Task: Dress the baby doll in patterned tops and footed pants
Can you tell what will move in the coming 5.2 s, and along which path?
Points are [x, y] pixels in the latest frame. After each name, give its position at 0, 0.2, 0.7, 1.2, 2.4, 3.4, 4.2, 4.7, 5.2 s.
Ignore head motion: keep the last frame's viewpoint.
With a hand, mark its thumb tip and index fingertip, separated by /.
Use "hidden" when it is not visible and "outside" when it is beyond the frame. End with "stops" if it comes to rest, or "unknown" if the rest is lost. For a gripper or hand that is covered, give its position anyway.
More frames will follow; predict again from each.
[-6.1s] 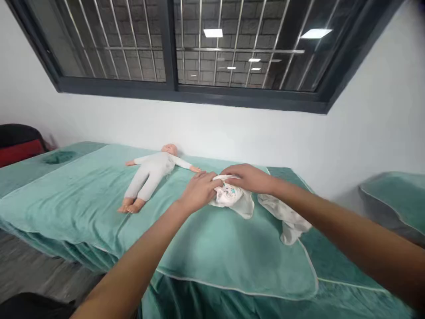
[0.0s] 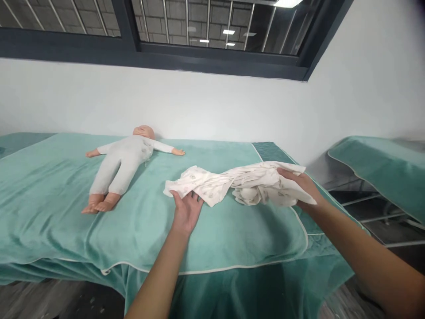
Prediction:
white patterned baby top: [256, 194] [271, 207] [271, 207] [271, 207] [219, 172] [199, 209] [240, 243] [231, 183] [221, 215]
white patterned footed pants: [229, 180] [233, 179] [200, 187] [248, 173] hidden [305, 202] stops
left hand: [172, 187]/[190, 175] [180, 186]/[190, 176] [194, 189]/[196, 181] [204, 200]/[206, 194] [212, 145]/[208, 150] [238, 175]/[241, 179] [198, 135]/[214, 130] [170, 155]/[179, 153] [175, 185]/[168, 187]
right hand: [278, 170]/[273, 170] [297, 162]/[291, 160] [216, 204]/[208, 182] [257, 170]/[255, 163] unknown

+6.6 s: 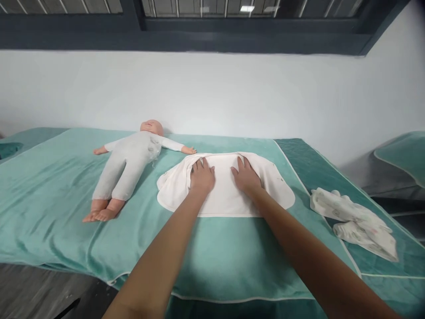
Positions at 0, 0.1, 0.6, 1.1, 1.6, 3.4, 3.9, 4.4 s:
left hand: [212, 168]/[204, 159] [212, 168]/[203, 161] [215, 177]/[202, 169] [180, 197]/[174, 185] [164, 178]/[162, 176] unknown
right hand: [234, 167]/[239, 158] [234, 167]/[238, 160] [232, 179]/[238, 169] [227, 202]/[231, 187] [196, 177]/[198, 168] [230, 183]/[236, 172] [267, 184]/[262, 178] [281, 175]/[285, 182]

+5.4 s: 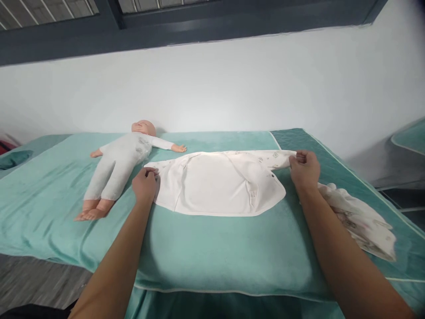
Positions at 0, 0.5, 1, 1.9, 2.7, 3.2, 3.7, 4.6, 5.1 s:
baby doll with white cloth body: [126, 151] [126, 151] [126, 151] [126, 151] [126, 151] [129, 156] [138, 156] [222, 167] [224, 175]
white patterned baby top: [216, 183] [213, 184] [208, 186] [205, 187] [196, 192] [170, 189] stops
left hand: [151, 175]/[155, 171] [150, 175]/[155, 172] [149, 175]/[154, 171] [184, 203]/[182, 214] [144, 203]/[150, 213] [108, 173]/[104, 166] [113, 155]/[123, 163] [209, 180]/[211, 172] [192, 179]/[197, 180]
right hand: [292, 159]/[294, 153] [248, 185]/[248, 189] [240, 198]/[246, 209] [214, 177]/[223, 165] [209, 192]/[219, 177] [145, 150]/[151, 147] [137, 132]/[148, 137] [218, 133]/[227, 134] [177, 166]/[179, 158]

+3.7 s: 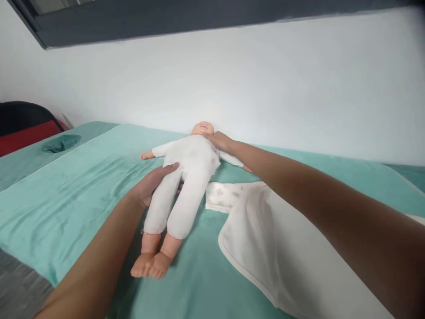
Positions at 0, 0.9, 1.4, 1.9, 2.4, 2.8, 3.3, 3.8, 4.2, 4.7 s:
baby doll with white cloth body: [191, 159] [363, 221] [354, 231] [357, 231] [365, 230] [351, 218] [386, 248] [356, 221] [362, 223] [354, 223]
white patterned baby top: [286, 248] [286, 248] [286, 248] [302, 260] [311, 266] [317, 275] [291, 247] [305, 255] [330, 273] outside
left hand: [181, 162]/[187, 172] outside/[394, 245] [328, 241]/[325, 238] [268, 208]/[263, 206] [254, 201]/[252, 205] [279, 211]/[278, 213] [251, 202]/[240, 196] [270, 205]/[267, 203] [289, 202]/[290, 206] [373, 176]/[367, 180]
right hand: [202, 132]/[209, 138] [382, 161]/[361, 159] [277, 199]/[273, 184] [277, 196]/[275, 184] [277, 209]/[277, 199] [274, 195]/[269, 187] [360, 186]/[345, 172] outside/[395, 194] outside/[399, 190] outside/[385, 192]

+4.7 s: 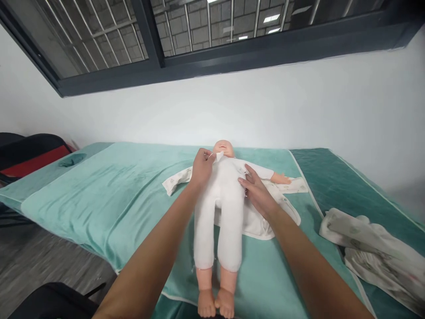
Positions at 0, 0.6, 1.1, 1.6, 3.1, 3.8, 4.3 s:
white patterned baby top: [260, 217] [213, 195] [214, 190] [214, 190] [209, 191] stops
left hand: [214, 156]/[213, 158] [211, 180]/[213, 178] [166, 189]/[172, 177] [159, 189]/[160, 179] [165, 180]/[165, 173] [163, 180]/[165, 176] [182, 178]/[187, 172]
right hand: [239, 177]/[246, 165] [239, 179]/[243, 168] [239, 179]/[243, 169] [243, 178]/[245, 174] [214, 165]/[210, 163] [264, 163]/[263, 162] unknown

